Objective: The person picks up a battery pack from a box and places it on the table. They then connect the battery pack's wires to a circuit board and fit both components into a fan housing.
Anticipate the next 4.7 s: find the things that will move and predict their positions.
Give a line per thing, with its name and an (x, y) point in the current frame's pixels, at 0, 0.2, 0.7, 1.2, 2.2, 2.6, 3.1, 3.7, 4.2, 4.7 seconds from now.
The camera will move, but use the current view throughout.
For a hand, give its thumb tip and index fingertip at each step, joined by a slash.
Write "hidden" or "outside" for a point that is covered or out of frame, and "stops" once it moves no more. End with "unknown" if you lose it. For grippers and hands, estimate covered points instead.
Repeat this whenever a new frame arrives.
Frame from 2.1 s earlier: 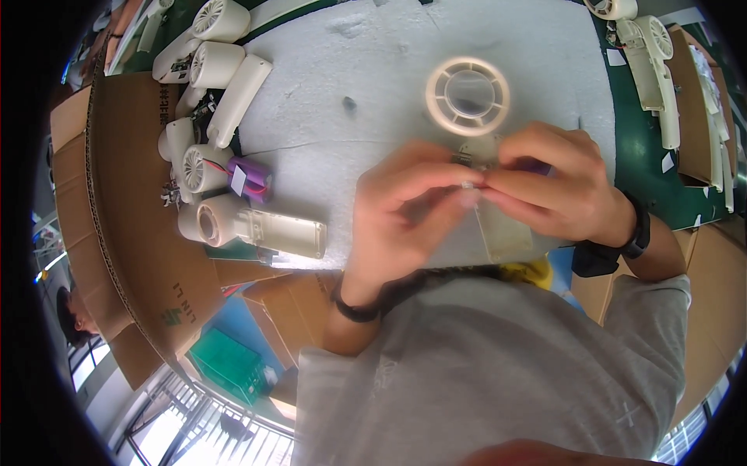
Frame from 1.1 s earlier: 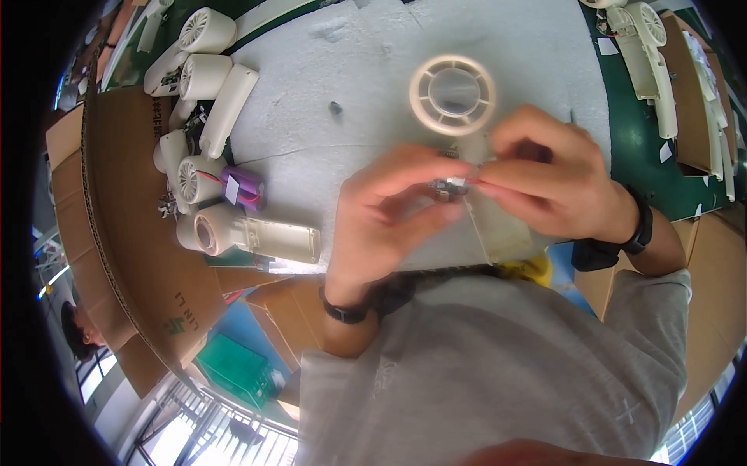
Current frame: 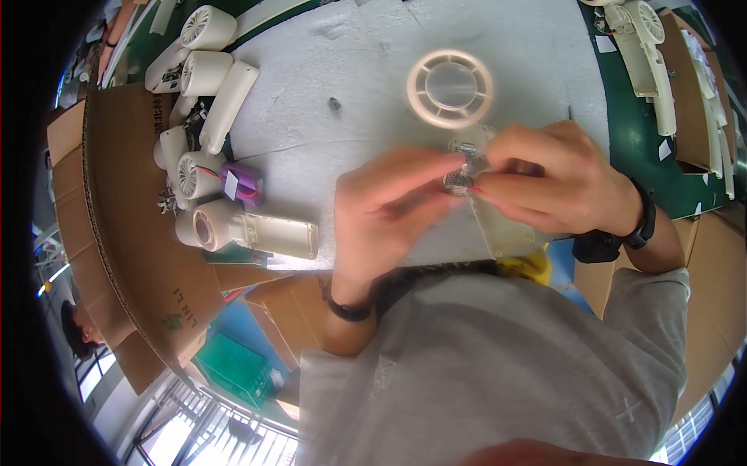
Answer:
purple battery pack: (528, 170) (529, 169) (523, 184) (528, 179) (528, 174) (525, 174) (527, 158) (531, 154) (537, 164) (540, 166)
small circuit board: (461, 171) (465, 172) (477, 174) (487, 167) (484, 158) (481, 159) (483, 152) (480, 152) (483, 162) (485, 162)
left hand: (451, 203)/(457, 155) (449, 199)/(465, 152) (462, 194)/(468, 149) (464, 189)/(472, 152) (461, 183)/(468, 153) (459, 184)/(468, 154) (460, 182)/(469, 152) (469, 180)/(466, 134) (469, 186)/(477, 135) (470, 188)/(481, 137)
right hand: (493, 192)/(510, 187) (491, 194)/(503, 187) (489, 181)/(483, 159) (490, 180)/(485, 149) (498, 173)/(476, 139) (499, 173)/(479, 145) (494, 169)/(480, 136) (492, 157)/(493, 135) (498, 165)/(502, 150) (507, 164)/(505, 147)

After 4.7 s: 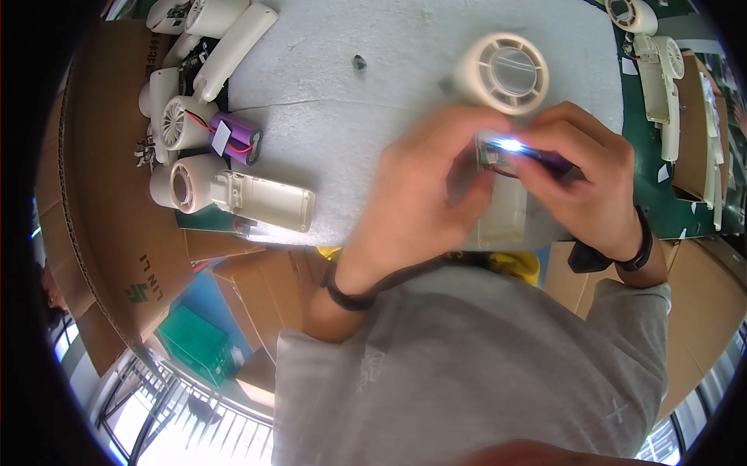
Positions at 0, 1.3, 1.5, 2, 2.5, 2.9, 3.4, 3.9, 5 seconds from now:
purple battery pack: (553, 163) (559, 148) (551, 147) (539, 145) (530, 142) (533, 149) (524, 145) (512, 142) (530, 145)
small circuit board: (498, 150) (505, 156) (503, 158) (478, 144) (476, 140) (488, 149) (479, 143) (466, 140) (479, 140)
cream fan housing: (502, 136) (502, 134) (499, 134) (468, 127) (473, 122) (483, 129) (472, 126) (459, 121) (470, 122)
left hand: (478, 175)/(501, 124) (484, 160)/(508, 135) (482, 159)/(505, 142) (447, 166)/(480, 133) (449, 164)/(481, 127) (461, 163)/(491, 133) (454, 163)/(483, 129) (446, 156)/(468, 121) (454, 157)/(482, 123)
right hand: (519, 156)/(522, 139) (516, 148)/(533, 132) (513, 166)/(531, 138) (524, 164)/(530, 111) (543, 167)/(545, 146) (543, 174)/(540, 158) (537, 173)/(536, 155) (529, 170)/(531, 157) (560, 160)/(547, 129)

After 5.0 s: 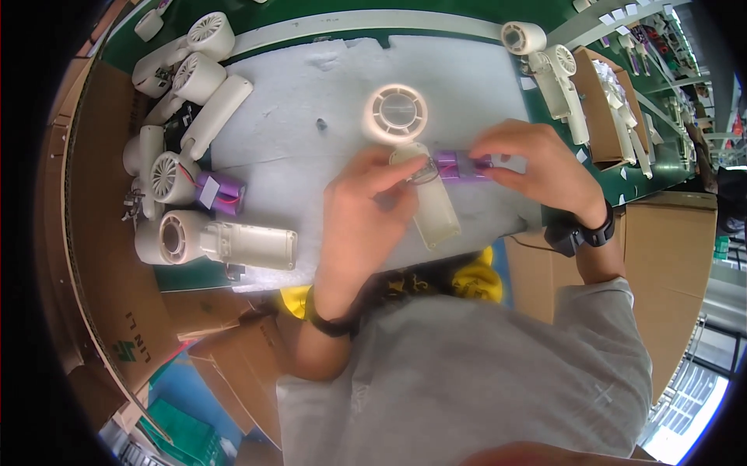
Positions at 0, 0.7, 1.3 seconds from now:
left hand: (405, 190)/(421, 156) (426, 188)/(426, 156) (423, 184)/(422, 156)
right hand: (490, 170)/(473, 148) (484, 163)/(458, 144) (486, 171)/(455, 155)

